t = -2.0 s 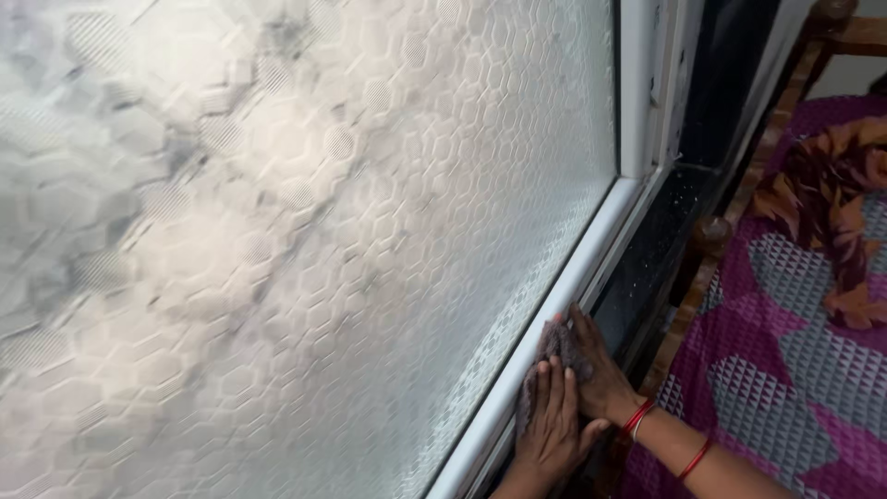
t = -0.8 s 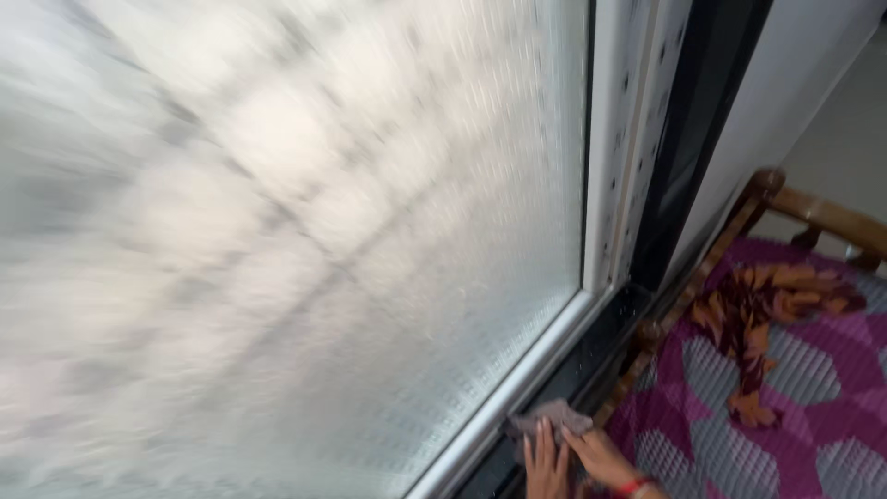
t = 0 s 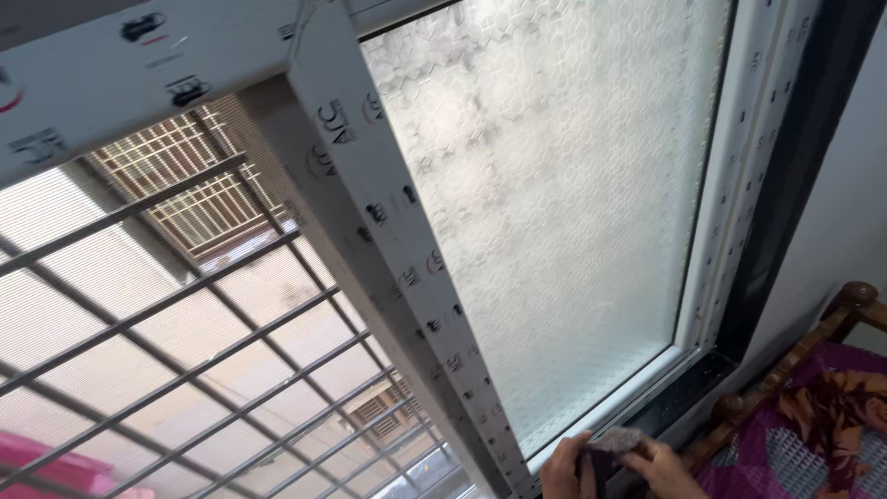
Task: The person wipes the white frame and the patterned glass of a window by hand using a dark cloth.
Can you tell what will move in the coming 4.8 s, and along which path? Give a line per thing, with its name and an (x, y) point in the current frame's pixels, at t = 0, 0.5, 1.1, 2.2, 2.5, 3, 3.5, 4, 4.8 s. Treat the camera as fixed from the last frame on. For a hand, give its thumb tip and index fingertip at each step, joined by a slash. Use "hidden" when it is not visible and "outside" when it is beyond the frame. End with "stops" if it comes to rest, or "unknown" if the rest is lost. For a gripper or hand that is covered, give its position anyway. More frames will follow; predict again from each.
dark grey cloth: (611, 455) (614, 428) (628, 372) (424, 296) (423, 298) (503, 257) (539, 256) (433, 274) (528, 250)
left hand: (581, 452)/(585, 436) (613, 421)/(593, 393) (576, 397)/(570, 388) (485, 349)/(417, 356) (486, 353)/(421, 364) (533, 323)/(512, 305) (517, 294)/(441, 280) (479, 336)/(402, 343) (545, 287)/(477, 265)
right hand: (617, 447)/(614, 425) (623, 397)/(609, 391) (636, 335)/(621, 327) (423, 342)/(385, 320) (425, 337)/(394, 324) (510, 264)/(507, 236) (503, 260)/(506, 208) (405, 329)/(366, 307) (501, 264)/(480, 233)

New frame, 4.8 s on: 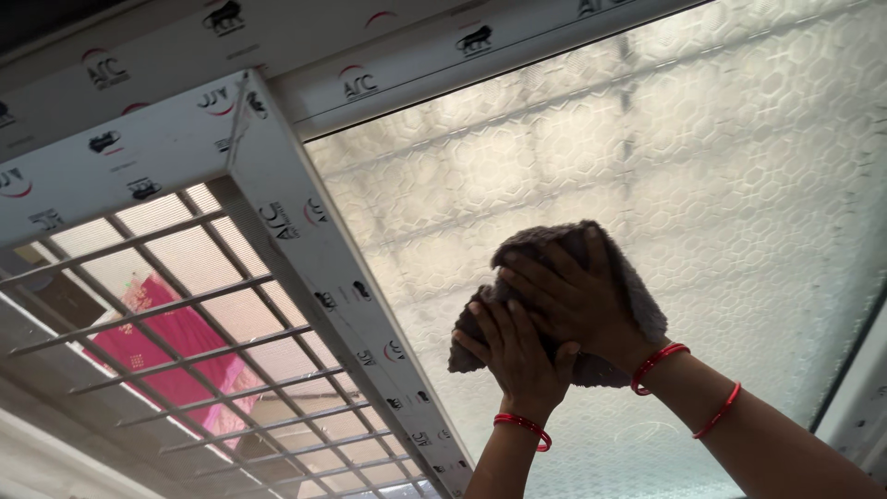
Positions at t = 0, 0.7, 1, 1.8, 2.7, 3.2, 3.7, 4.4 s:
dark grey cloth: (561, 302) (690, 258) (729, 244) (724, 407) (536, 336) (496, 350) (378, 384) (439, 390)
left hand: (574, 345)/(509, 301) (711, 298)/(665, 236) (745, 282)/(706, 215) (669, 370)/(663, 347) (527, 378)/(501, 356) (568, 407)/(490, 359) (465, 443)/(388, 411) (523, 429)/(453, 399)
right hand: (523, 310)/(504, 274) (666, 240)/(680, 200) (699, 226)/(719, 182) (712, 361)/(693, 345) (535, 384)/(517, 339) (519, 378)/(483, 352) (430, 404)/(351, 420) (471, 420)/(417, 426)

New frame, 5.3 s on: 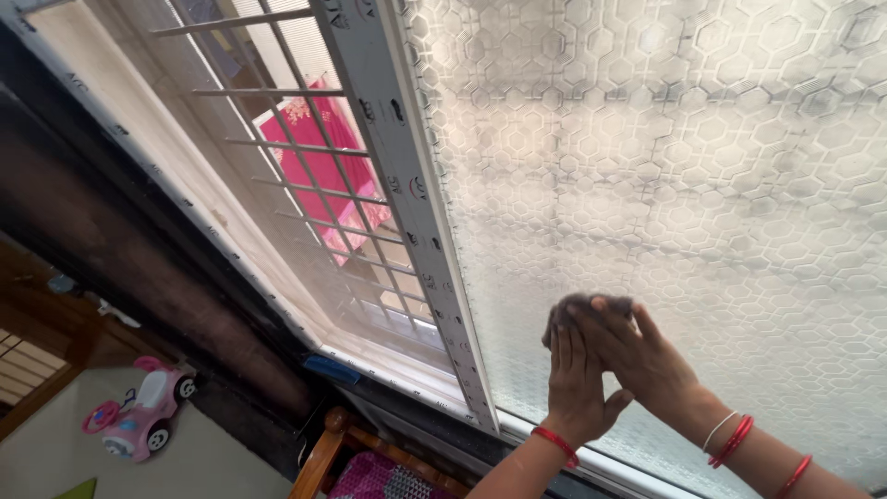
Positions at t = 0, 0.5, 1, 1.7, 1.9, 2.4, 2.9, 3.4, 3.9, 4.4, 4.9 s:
dark grey cloth: (585, 317) (595, 301) outside (868, 371) (761, 334) (800, 363) (768, 337) (574, 314) (546, 321) (864, 352) (876, 339)
white-framed patterned glass sliding panel: (658, 222) (658, 222) (658, 222) (672, 220) (632, 205) (588, 189) (555, 190) (400, 219) (364, 219) (328, 217) (328, 217)
left hand: (635, 392)/(593, 328) (648, 368)/(599, 301) outside outside (784, 424)/(783, 343) (821, 497)/(822, 391) (795, 472)/(785, 373) (623, 401)/(591, 327) (607, 395)/(569, 327) (859, 451)/(843, 360) outside
right hand: (605, 359)/(572, 320) (608, 334)/(584, 297) (885, 349)/outside (833, 409)/outside (745, 378)/(797, 351) (793, 452)/(854, 404) (765, 399)/(803, 369) (597, 372)/(600, 330) (575, 367)/(568, 327) outside (847, 377)/outside

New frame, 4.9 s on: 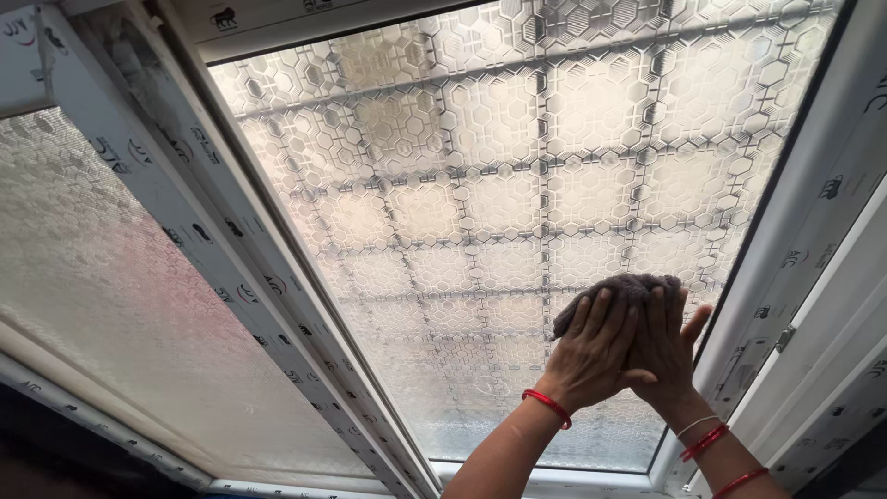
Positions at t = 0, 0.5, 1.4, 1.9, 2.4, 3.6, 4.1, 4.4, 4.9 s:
dark grey cloth: (621, 299) (648, 274) (500, 309) (534, 359) (639, 326) (446, 356) (492, 348) (405, 315) (417, 361)
left hand: (653, 377)/(630, 305) (681, 356)/(656, 282) (547, 374)/(491, 320) (587, 417)/(536, 356) (670, 409)/(638, 336) (511, 413)/(458, 364) (546, 419)/(491, 357) (459, 386)/(406, 339) (484, 413)/(432, 370)
right hand: (617, 334)/(636, 294) (643, 309)/(664, 266) (505, 343)/(488, 307) (563, 380)/(542, 353) (651, 350)/(659, 318) (466, 372)/(436, 353) (505, 370)/(485, 341) (413, 359)/(391, 316) (439, 397)/(403, 374)

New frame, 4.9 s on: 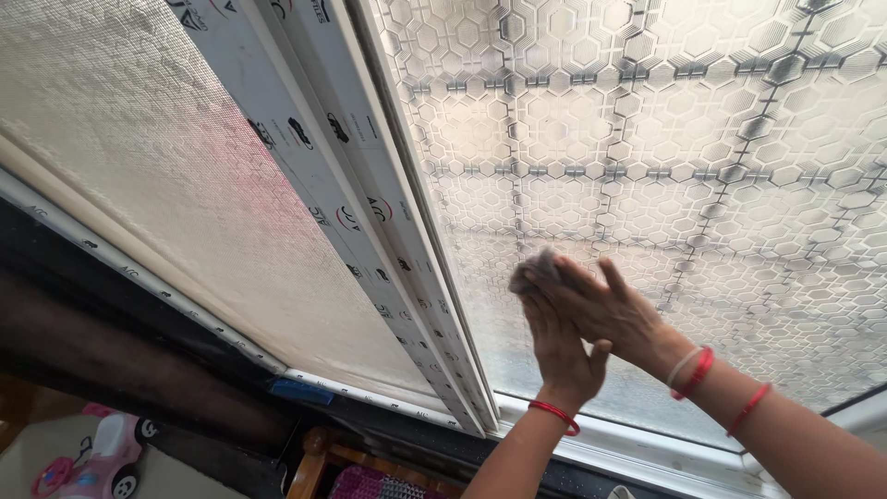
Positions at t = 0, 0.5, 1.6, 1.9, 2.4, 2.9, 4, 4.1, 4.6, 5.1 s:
dark grey cloth: (536, 274) (638, 286) (513, 306) (482, 311) (510, 228) (524, 318) (624, 318) (619, 332) (638, 326) (751, 289)
left hand: (609, 342)/(551, 287) (706, 366)/(655, 289) (514, 322)/(475, 291) (551, 362)/(520, 327) (588, 317)/(533, 261) (603, 370)/(559, 333) (680, 398)/(643, 337) (675, 408)/(630, 345) (682, 405)/(644, 344) (751, 370)/(736, 309)
right hand: (553, 315)/(523, 285) (665, 312)/(644, 281) (508, 314)/(448, 284) (526, 344)/(475, 326) (529, 279)/(499, 240) (553, 349)/(515, 331) (645, 334)/(614, 317) (632, 354)/(606, 335) (641, 364)/(629, 326) (722, 323)/(738, 279)

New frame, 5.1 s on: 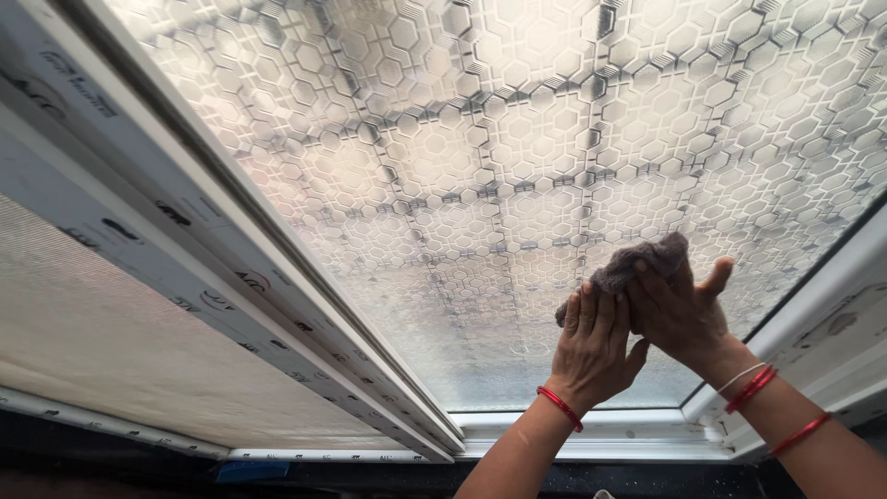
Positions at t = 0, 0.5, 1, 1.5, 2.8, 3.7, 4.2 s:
dark grey cloth: (626, 270) (608, 339) (696, 253) (683, 320) (738, 348) (690, 350) (673, 361)
left hand: (646, 341)/(619, 291) (611, 396)/(599, 351) (674, 320)/(671, 277) (657, 367)/(665, 333) (703, 388)/(726, 354) (670, 381)/(676, 356) (656, 410)/(667, 374)
right hand: (614, 304)/(614, 264) (617, 361)/(601, 334) (675, 290)/(696, 249) (668, 347)/(679, 317) (744, 378)/(742, 357) (690, 364)/(693, 361) (683, 370)/(689, 365)

